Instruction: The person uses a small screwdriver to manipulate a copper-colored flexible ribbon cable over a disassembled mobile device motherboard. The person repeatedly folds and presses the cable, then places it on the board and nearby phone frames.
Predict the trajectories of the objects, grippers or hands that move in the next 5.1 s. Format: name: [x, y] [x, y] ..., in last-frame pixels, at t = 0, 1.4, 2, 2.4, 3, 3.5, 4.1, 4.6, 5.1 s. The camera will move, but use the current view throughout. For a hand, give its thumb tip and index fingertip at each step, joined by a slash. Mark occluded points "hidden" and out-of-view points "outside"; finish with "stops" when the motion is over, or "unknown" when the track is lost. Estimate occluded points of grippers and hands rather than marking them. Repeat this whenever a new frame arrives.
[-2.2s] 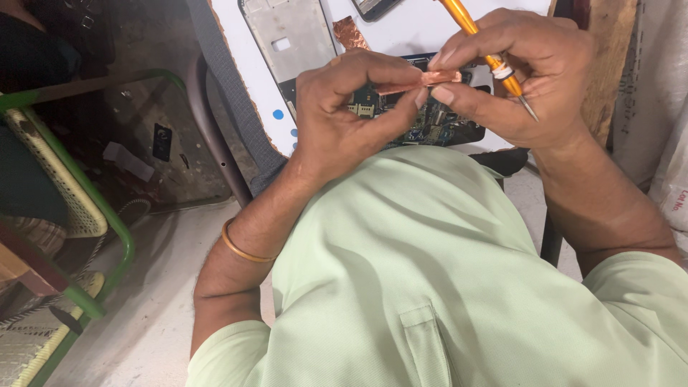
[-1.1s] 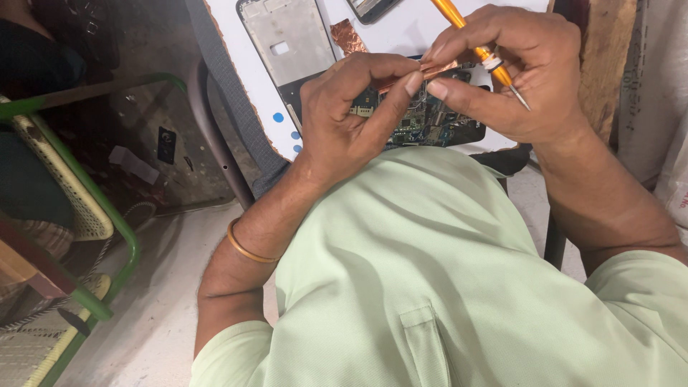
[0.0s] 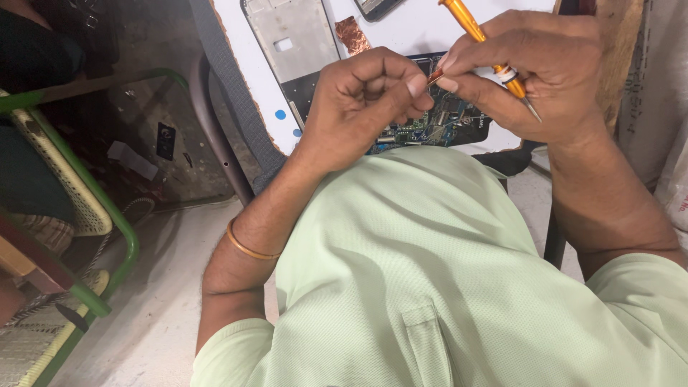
small orange screwdriver: [489, 54] [488, 65] [479, 81] [476, 82] [461, 74] [469, 74] [453, 75] [460, 84] [487, 67]
folded copper ribbon strip: [432, 78] [431, 94] [423, 99] [422, 99] [409, 85] [411, 87] [412, 90] [420, 94] [437, 85]
left hand: [413, 83]/[421, 83] [413, 104]/[421, 79] [409, 93]/[415, 64] [407, 93]/[414, 60] [399, 80]/[399, 46] [404, 85]/[411, 64] [398, 108]/[402, 88] [406, 113]/[407, 98] [417, 105]/[419, 90]
right hand: [443, 78]/[451, 59] [452, 85]/[450, 69] [444, 99]/[438, 90] [438, 100]/[436, 93] [430, 94]/[426, 77] [431, 81]/[430, 69] [424, 88]/[425, 76] [431, 91]/[428, 83] [449, 73]/[457, 67]

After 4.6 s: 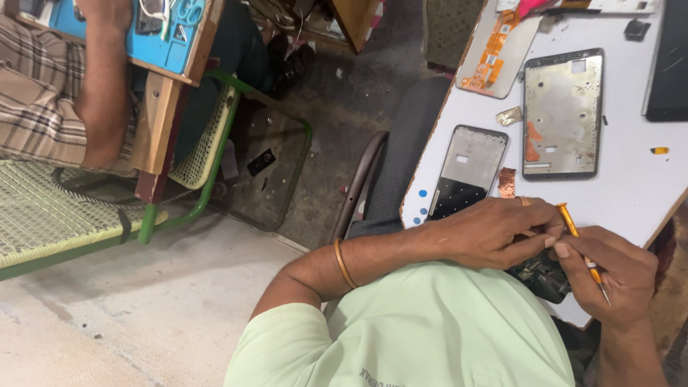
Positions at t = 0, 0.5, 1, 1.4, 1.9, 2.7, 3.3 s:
small orange screwdriver: [585, 254] [608, 256] [615, 261] [682, 234] [643, 222] outside [660, 203]
folded copper ribbon strip: [555, 241] [567, 244] [568, 249] [624, 199] [598, 203] [624, 184] [632, 177]
left hand: [547, 245]/[548, 236] [555, 245]/[555, 238] [558, 251]/[549, 244] [545, 184]/[553, 169] [574, 188]/[594, 177] [587, 189]/[577, 187] [580, 193]/[591, 186]
right hand: [558, 244]/[558, 238] [577, 242]/[583, 243] [584, 246]/[584, 251] [636, 227]/[648, 225] [599, 227]/[617, 209] [672, 212]/[658, 212] [642, 193]/[644, 188]

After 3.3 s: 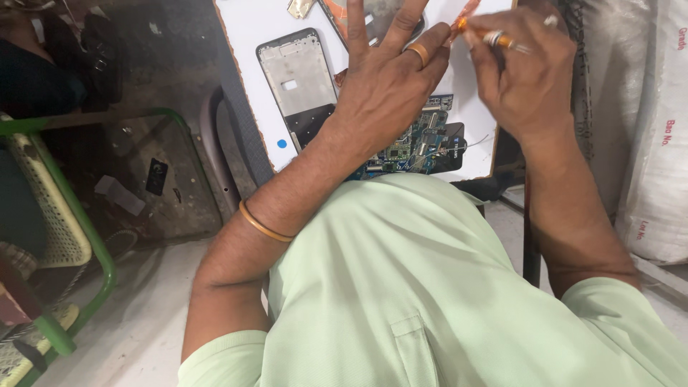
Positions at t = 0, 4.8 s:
small orange screwdriver: [495, 38] [540, 40]
left hand: [426, 66]/[433, 51] [454, 41]/[442, 12]
right hand: [475, 35]/[473, 29] [546, 36]/[530, 29]

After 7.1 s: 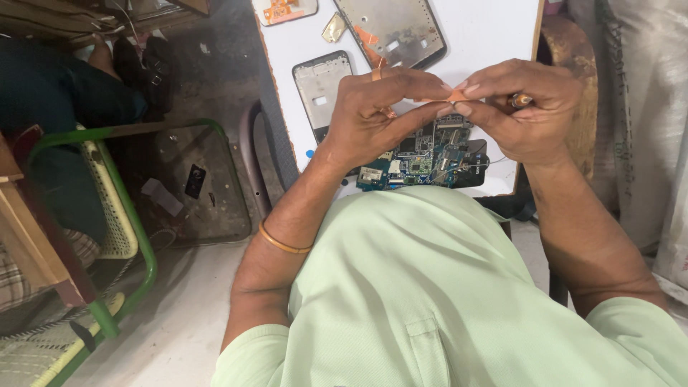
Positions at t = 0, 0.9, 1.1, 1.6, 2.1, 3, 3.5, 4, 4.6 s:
small orange screwdriver: [517, 101] [509, 75] [527, 82] [525, 92] [527, 83] [512, 97] [513, 102] [508, 108] [492, 96]
folded copper ribbon strip: [451, 97] [442, 78] [452, 82] [463, 90] [457, 92] [452, 90] [460, 104] [452, 102] [442, 99]
left hand: [442, 110]/[442, 90] [418, 83]/[432, 61] [444, 96]/[454, 65] [447, 110]/[454, 93] [442, 110]/[443, 93] [446, 109]/[449, 86] [442, 118]/[451, 104] [442, 117]/[448, 92] [426, 98]/[435, 67]
right hand: [461, 105]/[473, 93] [462, 92]/[467, 70] [470, 82]/[475, 72] [470, 97]/[479, 89] [470, 97]/[475, 90] [462, 103]/[469, 91] [461, 109]/[470, 99] [452, 107]/[466, 99] [453, 97]/[454, 76]

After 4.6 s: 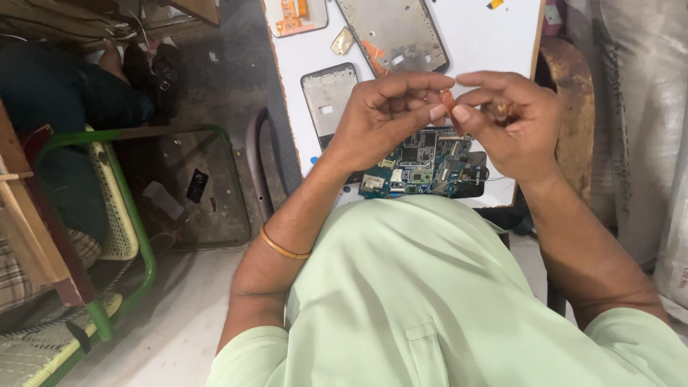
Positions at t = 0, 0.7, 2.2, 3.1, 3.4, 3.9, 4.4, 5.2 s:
small orange screwdriver: [501, 111] [495, 113] [523, 97] [499, 103] [506, 101] [502, 103] [506, 86] [499, 86]
folded copper ribbon strip: [451, 112] [460, 126] [468, 135] [439, 129] [446, 129] [451, 130] [457, 109] [454, 103]
left hand: [437, 110]/[446, 81] [443, 121]/[455, 104] [447, 130]/[462, 115] [433, 112]/[449, 107] [439, 121]/[452, 118] [449, 120]/[460, 115] [447, 114]/[463, 110] [442, 110]/[457, 111]
right hand: [463, 110]/[464, 91] [461, 113]/[460, 113] [480, 119]/[499, 124] [461, 119]/[461, 94] [463, 114]/[463, 104] [467, 114]/[469, 112] [471, 100]/[473, 94] [465, 102]/[461, 92]

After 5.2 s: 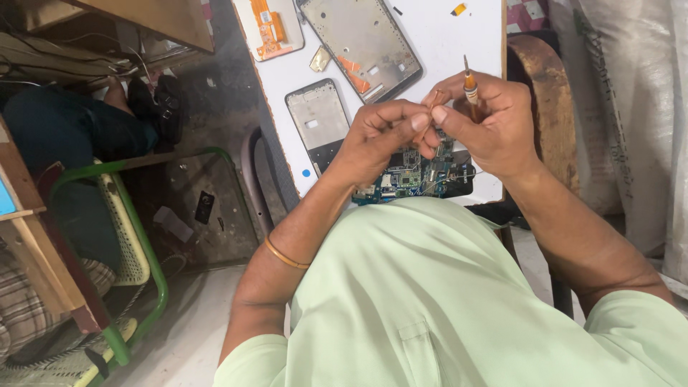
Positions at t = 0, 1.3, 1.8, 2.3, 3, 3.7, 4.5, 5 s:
small orange screwdriver: [472, 95] [465, 97] [471, 101] [476, 100] [497, 111] [467, 128] [435, 180] [445, 153]
folded copper ribbon strip: [431, 114] [423, 97] [435, 107] [438, 102] [442, 111] [437, 117] [414, 161] [415, 154]
left hand: [420, 122]/[436, 121] [414, 108]/[436, 101] [423, 123]/[443, 111] [421, 120]/[432, 99] [423, 126]/[422, 103] [424, 131]/[430, 106] [397, 172]/[403, 159] [397, 142]/[396, 152]
right hand: [441, 113]/[435, 103] [431, 118]/[432, 90] [442, 122]/[438, 105] [446, 134]/[442, 98] [453, 115]/[462, 99] [445, 122]/[443, 103] [426, 164]/[425, 156] [425, 168]/[437, 173]

